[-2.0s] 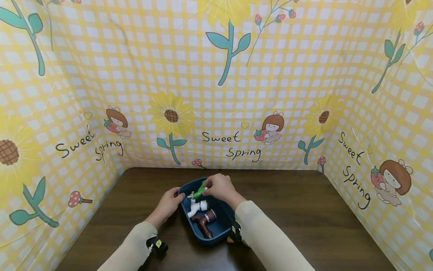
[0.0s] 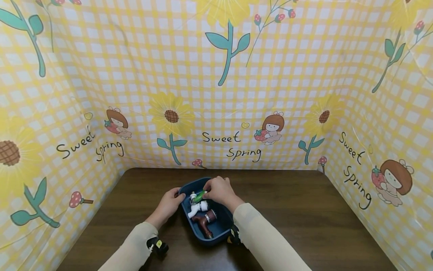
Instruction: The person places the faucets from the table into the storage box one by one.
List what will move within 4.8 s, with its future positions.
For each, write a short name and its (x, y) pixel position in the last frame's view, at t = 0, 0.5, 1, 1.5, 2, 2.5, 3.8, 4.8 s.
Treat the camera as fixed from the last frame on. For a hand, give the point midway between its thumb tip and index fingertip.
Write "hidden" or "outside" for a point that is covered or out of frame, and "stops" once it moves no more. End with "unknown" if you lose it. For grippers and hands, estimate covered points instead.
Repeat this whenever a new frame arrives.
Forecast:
right hand: (197, 193) (197, 193) (196, 193) (197, 193) (196, 191) (199, 190) (211, 193) (221, 199)

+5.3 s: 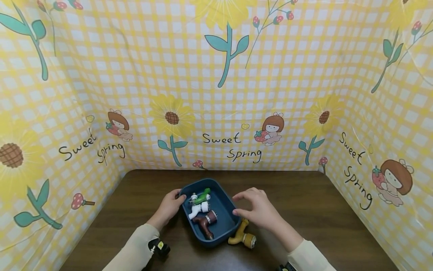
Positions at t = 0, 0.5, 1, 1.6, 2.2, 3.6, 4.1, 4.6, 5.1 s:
right hand: (225, 204) (229, 209) (231, 213) (236, 219) (238, 223) (239, 234) (239, 236) (238, 237) (237, 239)

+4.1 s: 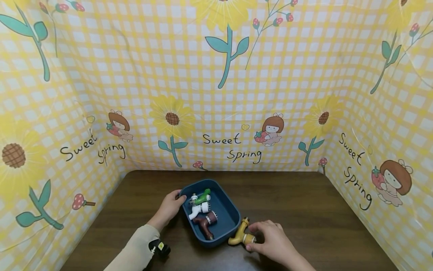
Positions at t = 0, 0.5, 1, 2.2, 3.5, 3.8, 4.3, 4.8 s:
yellow faucet: (242, 236) (242, 236) (241, 236) (242, 235) (247, 228) (248, 226) (248, 222) (246, 218)
right hand: (239, 236) (239, 238) (237, 239) (239, 238) (246, 230) (247, 228) (247, 225) (246, 220)

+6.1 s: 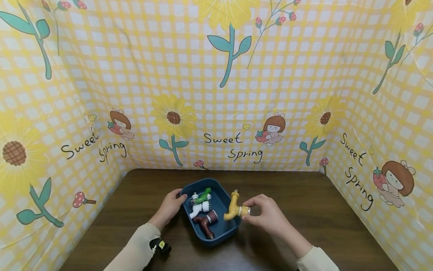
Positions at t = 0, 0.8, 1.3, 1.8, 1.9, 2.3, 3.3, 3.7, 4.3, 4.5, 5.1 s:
yellow faucet: (235, 209) (227, 208) (224, 207) (221, 206) (220, 206) (217, 206) (215, 206) (214, 207) (213, 207) (214, 207) (218, 209)
right hand: (235, 211) (227, 208) (223, 207) (220, 206) (219, 206) (216, 206) stops

